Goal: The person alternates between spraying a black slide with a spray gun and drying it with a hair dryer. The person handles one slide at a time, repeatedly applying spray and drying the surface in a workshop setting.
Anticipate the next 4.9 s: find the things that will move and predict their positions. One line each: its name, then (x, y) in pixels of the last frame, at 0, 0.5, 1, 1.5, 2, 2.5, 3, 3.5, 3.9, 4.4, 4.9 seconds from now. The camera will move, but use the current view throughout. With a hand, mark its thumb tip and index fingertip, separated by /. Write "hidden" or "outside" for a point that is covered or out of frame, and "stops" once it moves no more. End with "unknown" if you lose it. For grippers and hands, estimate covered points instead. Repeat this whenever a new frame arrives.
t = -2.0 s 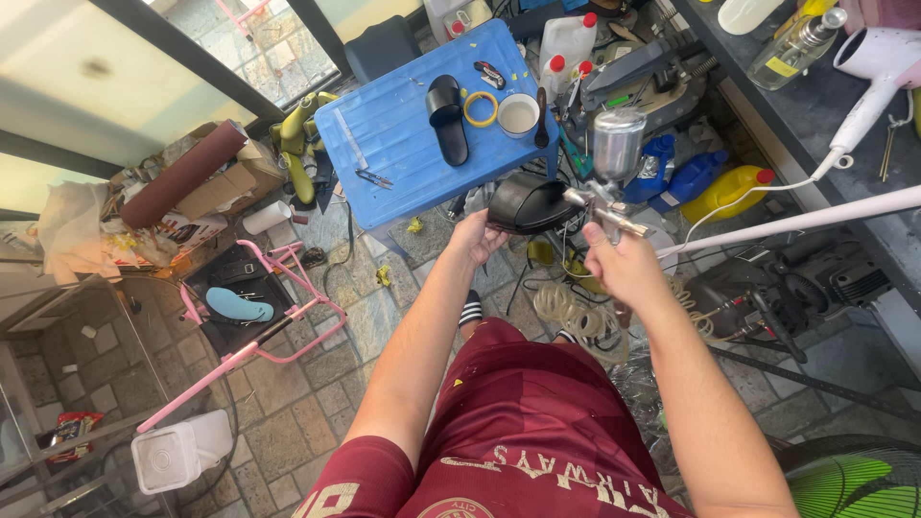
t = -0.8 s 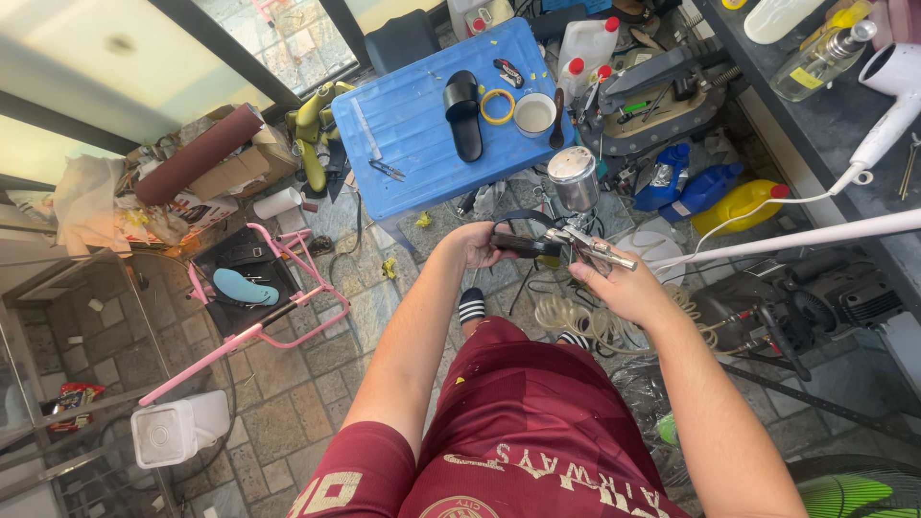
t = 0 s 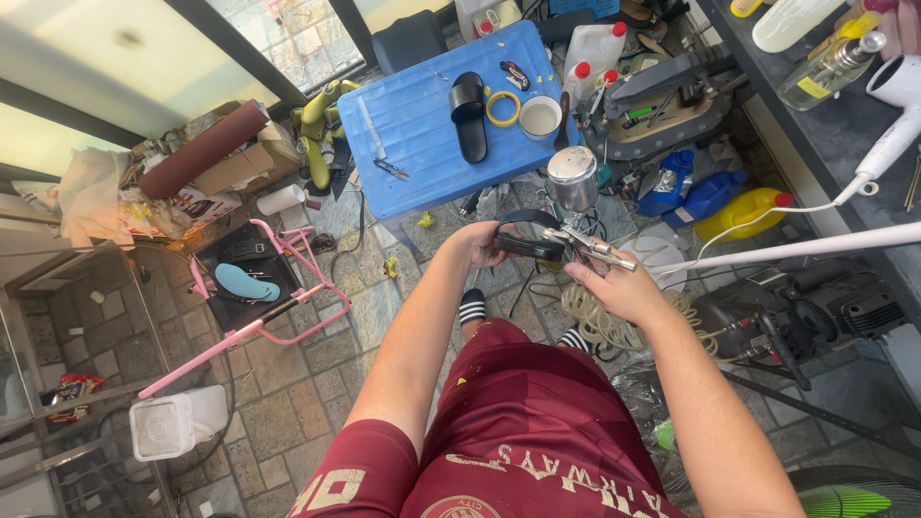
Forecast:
black slide sandal: (528, 240) (528, 244) (532, 246) (538, 238) (536, 232) (539, 229) (537, 230) (525, 217) (521, 214) (513, 213) (554, 222)
metal spray gun with cup: (580, 232) (575, 235) (577, 237) (598, 233) (607, 235) (604, 235) (608, 239) (623, 242) (601, 247) (651, 249) (877, 364)
left hand: (520, 233)/(518, 241) (520, 231)/(513, 235) (516, 225)/(515, 233) (508, 221)/(508, 232) (504, 212)/(466, 203) (506, 206)/(462, 194) (505, 205)/(460, 191) (488, 211)/(454, 211) (487, 207)/(450, 205) (487, 202)/(442, 183) (545, 220)/(519, 174)
right hand: (568, 269)/(573, 255) (566, 270)/(578, 274) (573, 275)/(581, 277) (592, 265)/(597, 257) (597, 267)/(601, 253) (592, 263)/(606, 259) (593, 266)/(601, 258) (599, 267)/(602, 271) (584, 275)/(591, 301) (619, 274)/(631, 263) (810, 355)/(833, 358)

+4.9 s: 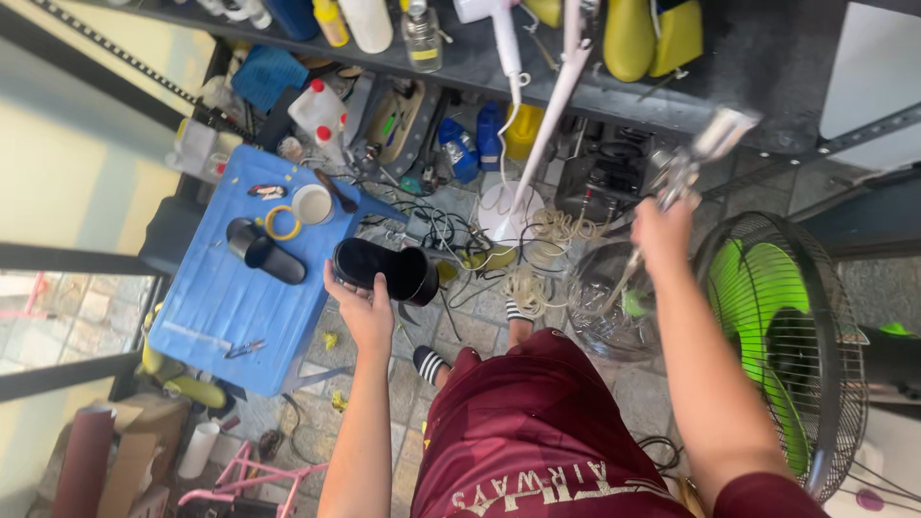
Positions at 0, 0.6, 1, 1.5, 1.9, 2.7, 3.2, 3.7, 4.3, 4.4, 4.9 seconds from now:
black slide sandal: (386, 270) (394, 293) (370, 299) (339, 342) (313, 363) (341, 347) (346, 332) (327, 310) (317, 318) stops
metal spray gun with cup: (682, 171) (864, 153) hidden hidden hidden hidden hidden hidden hidden hidden hidden
white and pink hair dryer: (498, 11) (498, 11) (498, 11) (498, 11) (485, 64) (465, 151) (296, 357) (271, 392) (271, 391) (274, 390) (265, 395)
left hand: (378, 276)/(325, 262) (368, 305)/(359, 302) (346, 337)/(349, 331) (327, 359)/(327, 356) (286, 409)/(295, 402) (348, 372)/(340, 369) (375, 357)/(353, 347) (376, 361)/(346, 350) (368, 364)/(321, 357) (365, 364)/(313, 358) (368, 365)/(314, 353)
right hand: (642, 201)/(657, 190) (826, 167)/(854, 170) (800, 177)/(830, 195) (647, 165)/(668, 157) (530, 95)/(530, 84) (516, 176)/(521, 160) (389, 334)/(378, 308) (375, 355)/(354, 333) (374, 354)/(354, 332) (377, 353)/(356, 331) (370, 354)/(347, 333)

